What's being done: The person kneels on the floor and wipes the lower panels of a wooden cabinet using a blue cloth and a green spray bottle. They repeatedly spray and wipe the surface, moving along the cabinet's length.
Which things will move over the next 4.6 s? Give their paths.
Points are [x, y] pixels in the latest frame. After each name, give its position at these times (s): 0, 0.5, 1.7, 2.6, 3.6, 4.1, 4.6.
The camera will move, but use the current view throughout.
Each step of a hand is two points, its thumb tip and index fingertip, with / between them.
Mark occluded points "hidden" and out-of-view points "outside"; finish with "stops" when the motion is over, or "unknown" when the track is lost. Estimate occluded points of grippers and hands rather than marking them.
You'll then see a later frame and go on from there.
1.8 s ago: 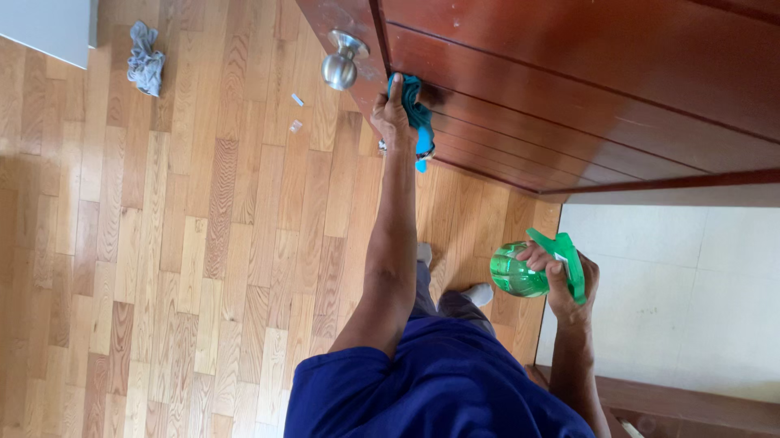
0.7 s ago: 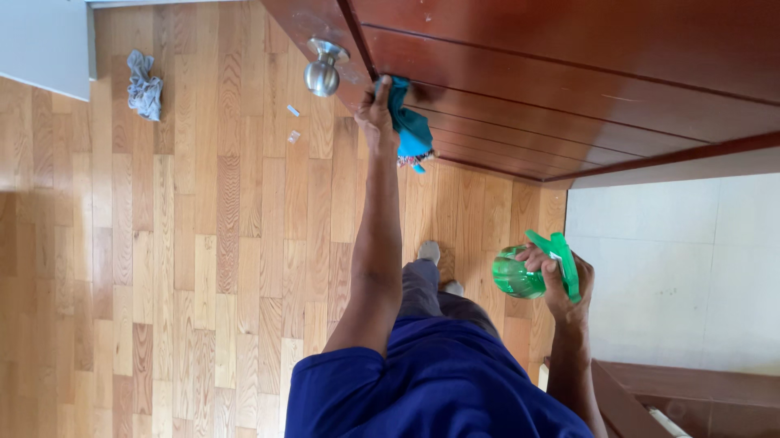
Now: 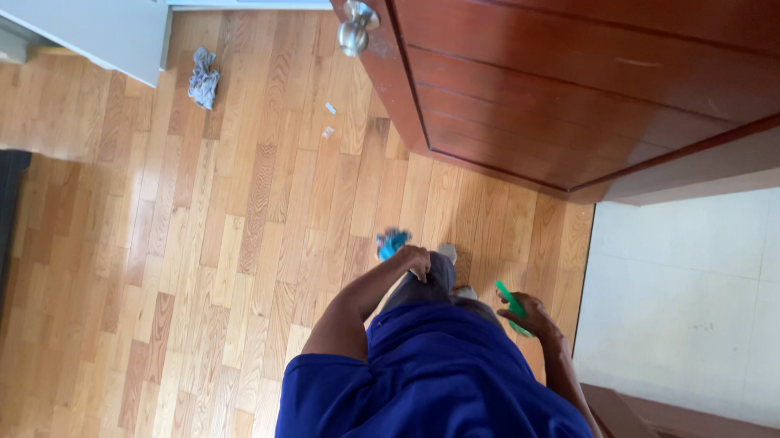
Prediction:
blue cloth with patterned trim: [391, 245] [397, 247] [597, 196] [571, 180] [652, 125] [659, 88] [670, 86]
green spray bottle: [516, 310] [523, 328] [635, 222] [619, 181] [708, 184] [713, 174] [709, 172]
left hand: [424, 285]/[427, 273] [413, 306]/[414, 304] [593, 205]/[599, 196] [621, 164]/[623, 158] outside outside outside
right hand: [493, 311]/[498, 291] [507, 331]/[511, 325] [636, 220]/[636, 209] [616, 172]/[623, 164] [719, 173]/[723, 165] [723, 163]/[723, 156] [720, 161]/[720, 154]

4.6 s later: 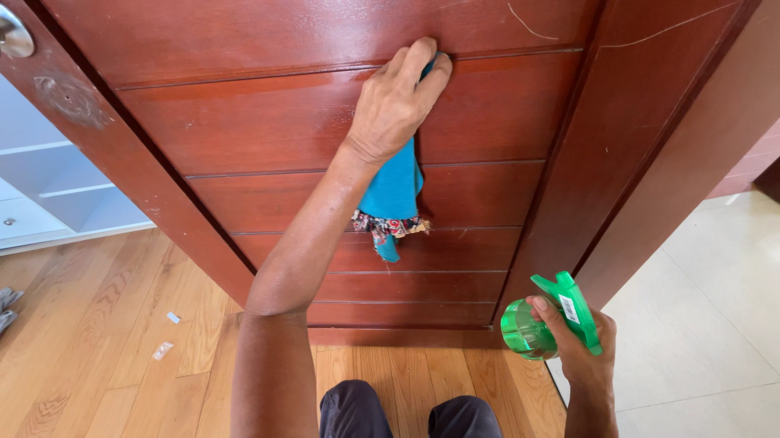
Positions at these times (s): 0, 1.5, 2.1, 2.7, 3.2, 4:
blue cloth with patterned trim: [395, 185] [412, 184] [208, 194] [200, 194] [140, 204] [68, 223]
green spray bottle: [545, 321] [510, 287] [432, 282] [380, 278] [380, 278] [366, 291]
left hand: [432, 78]/[443, 55] [451, 84]/[459, 60] [149, 103]/[149, 75] [144, 93]/[141, 68] [202, 83]/[190, 64] [93, 110]/[94, 92]
right hand: [541, 300]/[541, 298] [511, 262]/[504, 264] [428, 253]/[423, 255] [375, 252]/[374, 255] [371, 249]/[369, 252] [357, 265]/[356, 266]

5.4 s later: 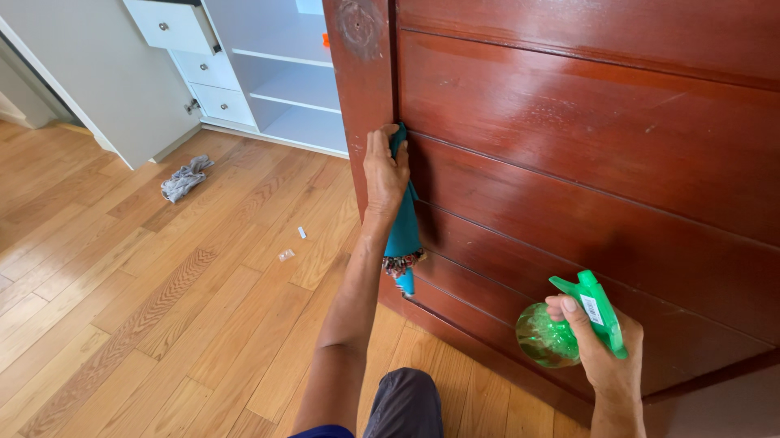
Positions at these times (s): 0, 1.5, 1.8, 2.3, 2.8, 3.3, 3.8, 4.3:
blue cloth with patterned trim: [405, 221] [400, 222] [405, 220] [595, 296] [700, 330] [622, 274] [602, 295] [402, 210]
green spray bottle: [565, 326] [569, 342] [580, 347] [665, 384] [716, 420] [712, 416] [664, 395] [585, 361]
left hand: [402, 142]/[396, 127] [402, 148]/[409, 130] [415, 151]/[421, 132] [678, 220]/[691, 205] outside outside [629, 214]/[649, 190] [408, 143]/[412, 132]
right hand: [568, 298]/[559, 297] [576, 318]/[568, 315] [584, 323]/[578, 319] [682, 362]/[675, 353] [745, 402]/[739, 395] [731, 395]/[725, 387] [687, 374]/[684, 367] [596, 337]/[594, 332]

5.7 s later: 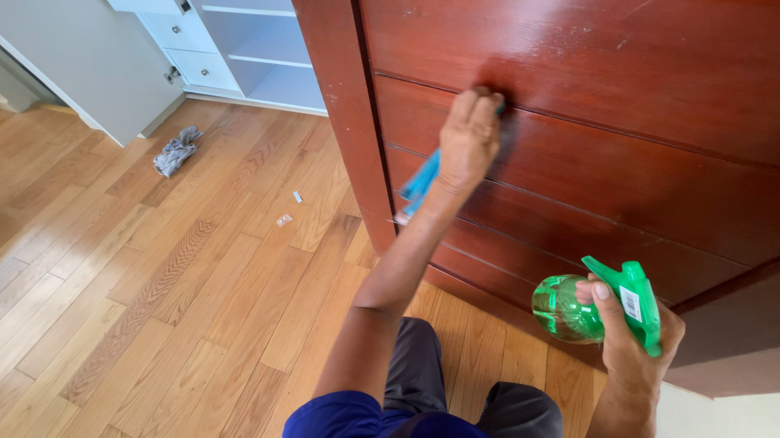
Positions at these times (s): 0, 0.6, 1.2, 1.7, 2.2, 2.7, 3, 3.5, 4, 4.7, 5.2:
blue cloth with patterned trim: [423, 180] [645, 259] [730, 283] [488, 193] [385, 158] [393, 221] [378, 202] [387, 217] [384, 211] [508, 260] [389, 199]
green spray bottle: [589, 307] [664, 331] [734, 377] [643, 331] [576, 308] [570, 317] [558, 319] [543, 318] [547, 318] [559, 321] [562, 328]
left hand: [488, 114]/[497, 98] outside outside [500, 111]/[513, 97] [381, 86]/[382, 73] [377, 150]/[374, 142] [371, 165]/[372, 152] [368, 166]/[368, 151] [376, 166]/[380, 150] [521, 212]/[527, 195] [386, 164]/[391, 153]
right hand: [600, 282]/[598, 276] [686, 312]/[686, 305] [766, 362]/[765, 352] [663, 309]/[663, 306] [589, 286]/[588, 278] [584, 297]/[583, 295] [569, 299]/[568, 297] [553, 299]/[552, 295] [555, 300]/[557, 294] [570, 302]/[573, 301] [574, 308]/[575, 306]

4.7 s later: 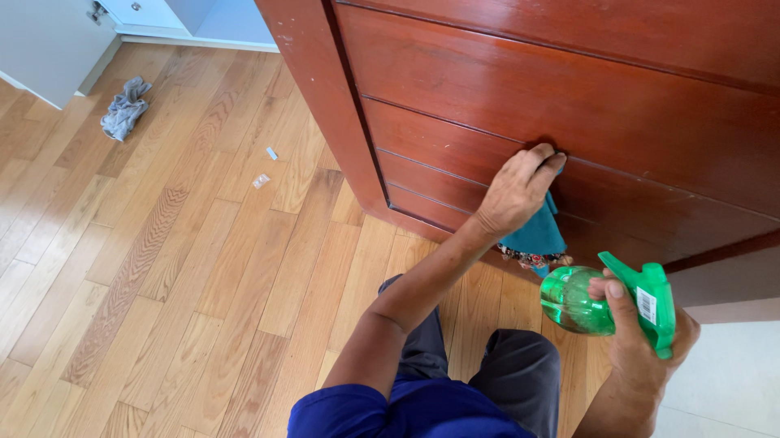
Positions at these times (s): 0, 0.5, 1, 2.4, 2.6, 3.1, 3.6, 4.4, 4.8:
blue cloth with patterned trim: [536, 229] [399, 165] [403, 189] [603, 222] [657, 241] [644, 252] [704, 284] [612, 226] [720, 287]
green spray bottle: [598, 301] [601, 306] [586, 300] [716, 356] [736, 364] [734, 362] [739, 368] [732, 364] [716, 363]
left hand: [551, 174]/[561, 154] [392, 123]/[398, 110] [387, 127]/[392, 112] [721, 220]/[741, 208] outside [701, 203]/[729, 186] outside [775, 228]/outside [757, 224]/[771, 214]
right hand: [612, 280]/[615, 277] [616, 285]/[616, 281] [596, 280]/[595, 278] [742, 340]/[741, 334] [763, 349]/[762, 344] [763, 345]/[761, 338] [769, 352]/[766, 348] [760, 347]/[758, 344] [740, 350]/[739, 344]

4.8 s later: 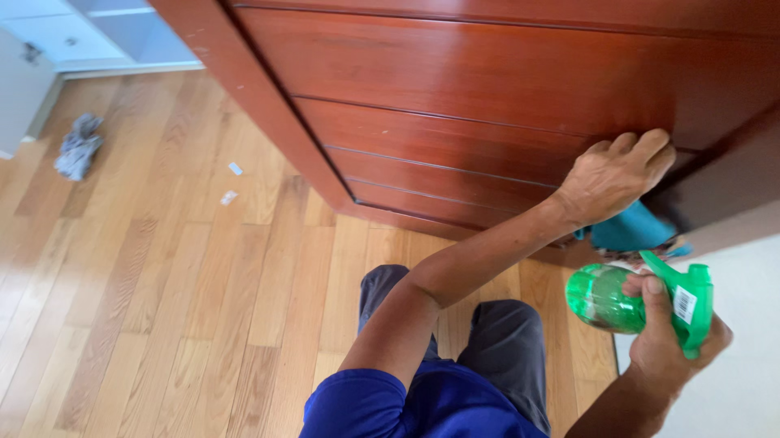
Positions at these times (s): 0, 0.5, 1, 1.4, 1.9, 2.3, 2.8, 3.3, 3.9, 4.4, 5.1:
blue cloth with patterned trim: [629, 229] [285, 180] [315, 177] [311, 210] [348, 217] [363, 214] [426, 234] [305, 206] [462, 240] [548, 242] [542, 246]
green spray bottle: [630, 299] [518, 271] [461, 257] [428, 262] [452, 280] [555, 341] [592, 391] [537, 359] [547, 346] [620, 364] [622, 360]
left hand: [649, 165]/[659, 154] [317, 123]/[316, 108] [293, 113]/[291, 100] [317, 188]/[315, 173] [344, 187]/[345, 172] [352, 171]/[354, 162] [403, 193]/[410, 180] [337, 175]/[333, 169] [466, 185]/[467, 180] [618, 226]/[628, 221] [562, 218]/[564, 200]
right hand: [647, 284]/[647, 278] [525, 248]/[527, 246] [465, 232]/[471, 227] [436, 242]/[440, 235] [459, 265]/[463, 260] [563, 325]/[564, 323] [602, 373]/[599, 372] [539, 341]/[539, 338] [543, 328]/[545, 326] [629, 347]/[628, 345] [631, 345]/[629, 342]

